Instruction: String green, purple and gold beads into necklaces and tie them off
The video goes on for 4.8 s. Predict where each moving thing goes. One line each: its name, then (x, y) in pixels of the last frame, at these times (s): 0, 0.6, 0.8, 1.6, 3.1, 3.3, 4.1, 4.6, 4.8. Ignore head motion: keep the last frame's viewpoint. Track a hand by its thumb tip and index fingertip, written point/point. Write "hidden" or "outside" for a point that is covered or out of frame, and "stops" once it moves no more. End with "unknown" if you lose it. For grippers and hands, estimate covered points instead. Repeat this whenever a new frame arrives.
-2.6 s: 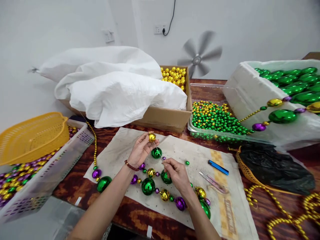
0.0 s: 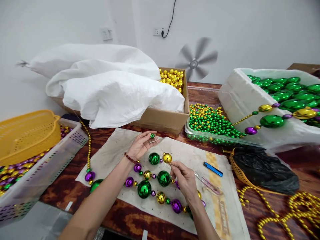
green, purple and gold bead necklace: (146, 189) (146, 189) (146, 189) (146, 189) (140, 188) (141, 186) (125, 182) (132, 180) (138, 184)
large gold bead: (167, 158) (165, 146) (165, 140) hidden (129, 170) (129, 171) (127, 164) stops
small green bead: (153, 136) (162, 139) (164, 134) hidden (129, 166) (129, 165) (129, 159) stops
long beading needle: (163, 153) (156, 131) (160, 123) (180, 132) hidden hidden hidden hidden hidden
left hand: (152, 135)/(155, 133) (161, 136)/(163, 135) (166, 129)/(168, 132) (171, 139)/(169, 144) (99, 130)/(103, 134) (105, 131)/(108, 135) unknown
right hand: (172, 166)/(169, 168) (170, 152)/(170, 149) (167, 146)/(169, 142) (197, 127)/(197, 130) (122, 163)/(122, 167) (126, 164)/(126, 167) (126, 153)/(125, 158) (127, 151)/(127, 155) (127, 150)/(128, 153)

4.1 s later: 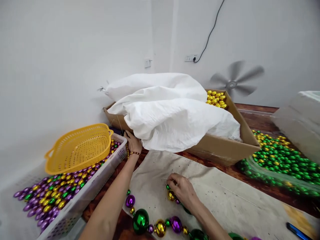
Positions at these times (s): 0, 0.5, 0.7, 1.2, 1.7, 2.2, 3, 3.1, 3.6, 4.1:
green, purple and gold bead necklace: (167, 220) (182, 223) (195, 235) outside outside outside (200, 233) (201, 234) outside outside
large gold bead: (171, 195) (173, 191) (174, 194) (182, 197) (186, 210) (179, 226) (177, 208) (177, 209) (175, 208) (178, 211)
pink thread snips: outside outside outside outside outside outside outside outside outside (209, 192)
right hand: (170, 181)/(167, 186) (172, 179)/(170, 183) (174, 179)/(174, 182) (178, 178)/(178, 180) (179, 169)/(181, 174) (176, 163)/(180, 166) (244, 182)/(240, 182) (281, 208)/(275, 209) outside (215, 199)/(210, 195)

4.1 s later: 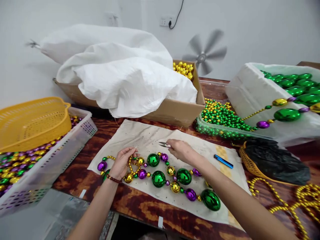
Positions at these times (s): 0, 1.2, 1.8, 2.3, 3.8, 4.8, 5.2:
green, purple and gold bead necklace: (159, 175) (155, 174) (157, 176) (156, 177) (150, 177) stops
large gold bead: (141, 161) (139, 160) (138, 159) (138, 156) (130, 153) (134, 161) (130, 150)
pink thread snips: (167, 145) (150, 141) (207, 157) (214, 168) stops
left hand: (138, 149)/(136, 151) (136, 149)/(135, 152) (139, 149)/(138, 151) (140, 148)/(140, 152) (129, 147)/(129, 150) (128, 147)/(132, 148) (128, 147)/(128, 147)
right hand: (172, 149)/(169, 148) (154, 143)/(152, 143) (207, 159)/(208, 161) (158, 147)/(158, 154) (135, 149)/(133, 153) (129, 151)/(130, 152) (132, 159)/(131, 163)

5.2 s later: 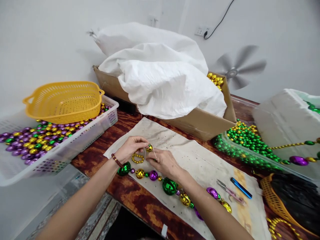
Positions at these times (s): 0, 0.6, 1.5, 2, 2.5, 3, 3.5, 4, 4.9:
green, purple and gold bead necklace: (166, 181) (168, 180) (162, 178) (172, 182) (186, 188) outside hidden hidden hidden
large gold bead: (150, 148) (157, 159) (147, 156) (154, 157) (164, 159) (244, 159) hidden hidden hidden
small green bead: (151, 152) (154, 150) (149, 150) hidden hidden (251, 125) hidden hidden hidden
left hand: (151, 145)/(148, 145) (153, 144)/(156, 146) (143, 142)/(146, 139) unknown
right hand: (150, 158)/(148, 161) (148, 153)/(146, 154) (160, 151)/(159, 153) unknown

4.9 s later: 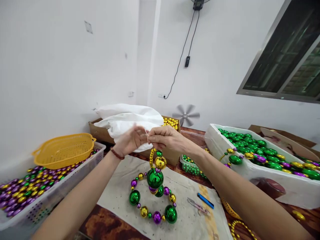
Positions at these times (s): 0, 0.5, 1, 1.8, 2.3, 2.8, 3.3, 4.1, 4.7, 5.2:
green, purple and gold bead necklace: (155, 190) (153, 193) (154, 191) (166, 152) (174, 175) (175, 185) (169, 195) (159, 196) (163, 203) (168, 204)
large gold bead: (160, 162) (155, 167) (168, 140) (189, 96) hidden hidden hidden hidden (157, 212) hidden
small green bead: (159, 153) (159, 159) (171, 132) (192, 84) hidden hidden hidden hidden hidden hidden
left hand: (142, 125)/(145, 131) (154, 153)/(159, 157) (168, 151)/(159, 149) (193, 75)/(189, 80) (196, 104)/(189, 102) (199, 141)/(191, 135) (168, 165)/(166, 166) (165, 179)/(160, 182) (175, 202)/(169, 201) (178, 207)/(174, 209)
right hand: (147, 139)/(153, 146) (151, 146)/(156, 152) (156, 139)/(156, 145) (184, 63)/(192, 68) (179, 91)/(186, 96) (187, 125)/(189, 131) (165, 153)/(164, 157) (163, 196)/(159, 198) (173, 210)/(167, 211) (182, 210)/(179, 218)

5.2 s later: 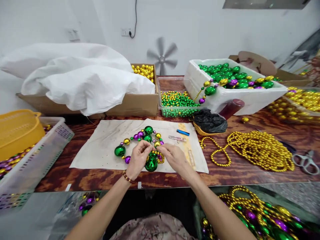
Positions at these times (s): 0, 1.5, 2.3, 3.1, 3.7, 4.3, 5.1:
left hand: (154, 146)/(151, 148) (150, 146)/(146, 146) (147, 143)/(149, 144) (146, 142)/(147, 144) (146, 142)/(146, 144) (151, 141)/(146, 143) (150, 143)/(146, 144)
right hand: (158, 146)/(158, 153) (154, 149)/(153, 153) (148, 143)/(148, 144) (150, 143)/(147, 142) (159, 140)/(159, 141) (159, 145)/(161, 147) (149, 142)/(146, 143)

